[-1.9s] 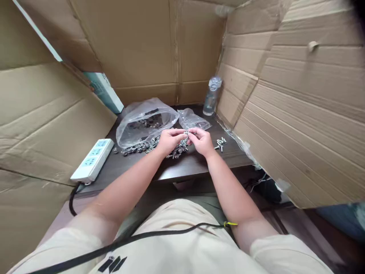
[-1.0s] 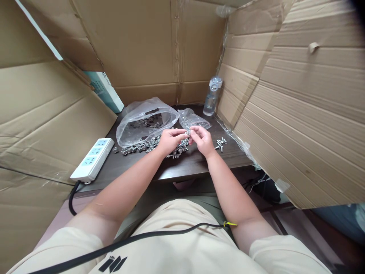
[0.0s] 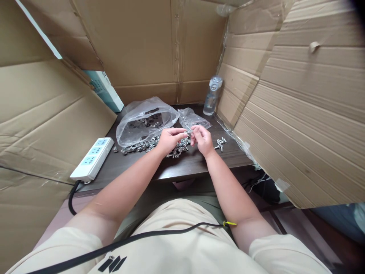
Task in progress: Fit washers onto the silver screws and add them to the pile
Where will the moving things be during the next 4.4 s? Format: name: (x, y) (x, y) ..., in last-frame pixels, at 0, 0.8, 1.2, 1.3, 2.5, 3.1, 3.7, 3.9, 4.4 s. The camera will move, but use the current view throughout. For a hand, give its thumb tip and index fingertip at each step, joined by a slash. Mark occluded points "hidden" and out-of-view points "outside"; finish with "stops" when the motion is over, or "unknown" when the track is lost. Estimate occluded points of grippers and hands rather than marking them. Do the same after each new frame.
right hand: (195, 129)/(191, 130) (192, 129)/(191, 138) (187, 134)/(188, 134) (187, 134)/(189, 133) (189, 133)/(188, 131) (189, 131)/(190, 139) (187, 136)/(189, 131) (188, 134)/(188, 132) (190, 130)/(191, 140)

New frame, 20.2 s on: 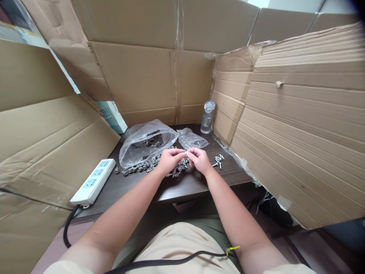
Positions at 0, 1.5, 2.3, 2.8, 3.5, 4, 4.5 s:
left hand: (188, 154)/(187, 153) (177, 147)/(177, 150) (178, 150)/(179, 147) (176, 146)/(181, 154) (197, 164)/(188, 168) (216, 165)/(214, 159) (215, 169)/(216, 165)
right hand: (187, 153)/(188, 156) (186, 150)/(186, 149) (184, 154)/(186, 157) (184, 154)/(186, 157) (222, 135)/(220, 138) unknown

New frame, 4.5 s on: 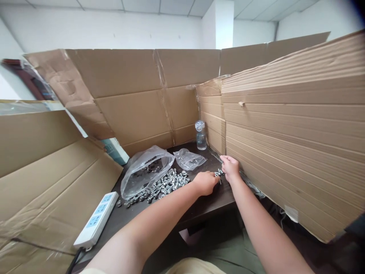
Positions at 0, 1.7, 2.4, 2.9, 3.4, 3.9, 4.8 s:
silver screw: (217, 177) (152, 199) (157, 199) (149, 191) (153, 184) (155, 185) (158, 188)
dark metal washer: hidden hidden hidden (147, 175) (159, 178) (156, 182) (159, 186)
left hand: (216, 187)/(217, 181) (153, 200)/(156, 195) (158, 199)/(161, 194) (151, 191)/(154, 186) (155, 184)/(155, 181) (156, 184)/(155, 184) (161, 188)/(160, 186)
right hand: (222, 154)/(220, 156) (139, 178)/(139, 176) unknown

